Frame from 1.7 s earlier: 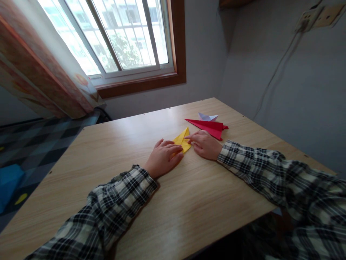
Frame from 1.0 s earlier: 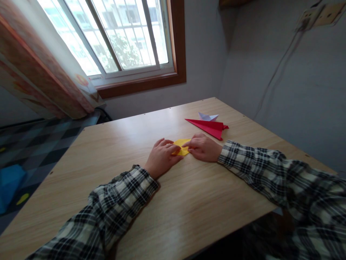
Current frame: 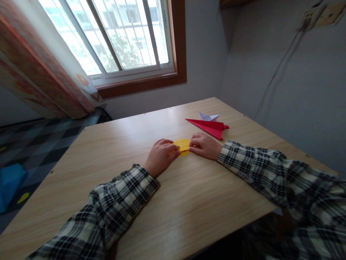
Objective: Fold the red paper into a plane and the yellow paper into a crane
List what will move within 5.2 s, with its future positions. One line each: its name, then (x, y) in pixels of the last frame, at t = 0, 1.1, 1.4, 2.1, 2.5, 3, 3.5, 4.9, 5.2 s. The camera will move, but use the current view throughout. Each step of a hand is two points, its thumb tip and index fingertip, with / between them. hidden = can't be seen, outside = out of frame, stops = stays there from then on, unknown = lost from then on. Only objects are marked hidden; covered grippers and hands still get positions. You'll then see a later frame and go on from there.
right hand: (188, 149)/(191, 150) (191, 147)/(192, 146) (194, 144)/(188, 145) (187, 151)/(182, 146) (188, 146)/(186, 145) (191, 145)/(185, 137) (190, 146)/(185, 142) (189, 150)/(185, 153) (189, 154)/(184, 155)

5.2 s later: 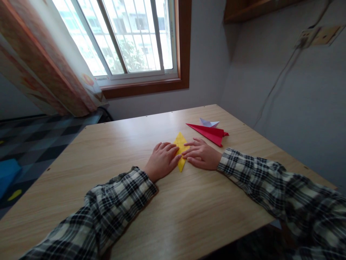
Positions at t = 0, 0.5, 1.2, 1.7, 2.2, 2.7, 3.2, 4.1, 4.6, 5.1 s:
left hand: (181, 156)/(180, 151) (180, 159)/(183, 151) (176, 159)/(183, 153) (174, 157)/(182, 154) (173, 155)/(181, 154) (182, 159)/(181, 154) (179, 155)/(181, 154) stops
right hand: (188, 159)/(183, 159) (190, 152)/(185, 153) (192, 152)/(187, 153) (193, 154)/(186, 153) (188, 157)/(187, 155) (188, 156)/(188, 154) (190, 152)/(189, 153) stops

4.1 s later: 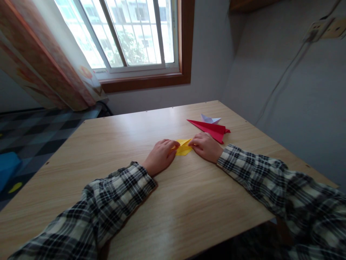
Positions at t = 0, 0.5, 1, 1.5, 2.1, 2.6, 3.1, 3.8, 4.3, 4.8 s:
left hand: (176, 151)/(180, 148) (176, 151)/(181, 149) (176, 151)/(182, 151) (176, 151)/(182, 150) (176, 151)/(182, 151) (176, 151)/(182, 151) (176, 151)/(182, 151) (180, 153)/(182, 150) (182, 156)/(183, 150) (180, 153)/(182, 150)
right hand: (192, 146)/(189, 147) (193, 146)/(189, 147) (192, 147)/(189, 148) (190, 151)/(183, 150) (190, 148)/(190, 152) (192, 147)/(193, 150) (193, 145)/(194, 148) (188, 152)/(187, 151) stops

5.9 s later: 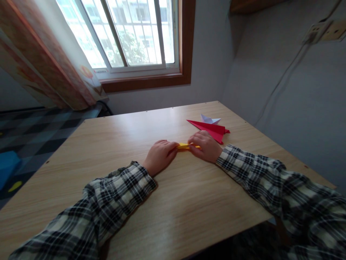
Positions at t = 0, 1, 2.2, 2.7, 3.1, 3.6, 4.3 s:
left hand: (177, 150)/(179, 150) (174, 143)/(173, 149) (180, 154)/(186, 152) (180, 155)/(186, 152) (181, 155)/(183, 153) (181, 154)/(180, 156) (177, 151)/(181, 151)
right hand: (189, 145)/(188, 146) (190, 142)/(188, 141) (193, 139)/(190, 136) (189, 149)/(182, 144) (187, 152)/(183, 148) (187, 154)/(184, 151) (188, 150)/(186, 151)

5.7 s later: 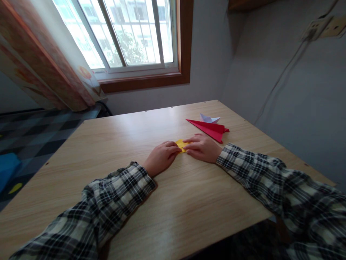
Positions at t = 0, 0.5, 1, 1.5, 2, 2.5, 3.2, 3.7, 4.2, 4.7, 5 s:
right hand: (187, 152)/(184, 151) (187, 152)/(187, 155) (191, 148)/(192, 153) (190, 148)/(192, 153) (190, 145)/(191, 148) (188, 150)/(184, 149) (188, 150)/(187, 155) (188, 157)/(183, 159) (190, 154)/(182, 150) (187, 155)/(184, 152) (186, 152)/(187, 151)

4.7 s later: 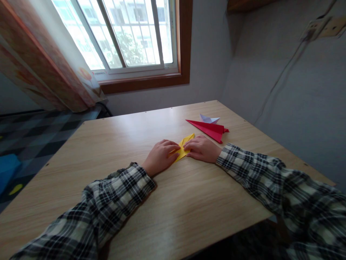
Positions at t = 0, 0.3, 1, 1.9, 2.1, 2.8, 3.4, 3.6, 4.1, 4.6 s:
right hand: (187, 155)/(184, 152) (186, 152)/(187, 152) (189, 148)/(189, 147) (188, 148)/(189, 149) (188, 147)/(190, 150) (187, 154)/(188, 156) (190, 151)/(192, 154) (191, 149)/(195, 154) (193, 147)/(198, 152) (194, 146)/(200, 150)

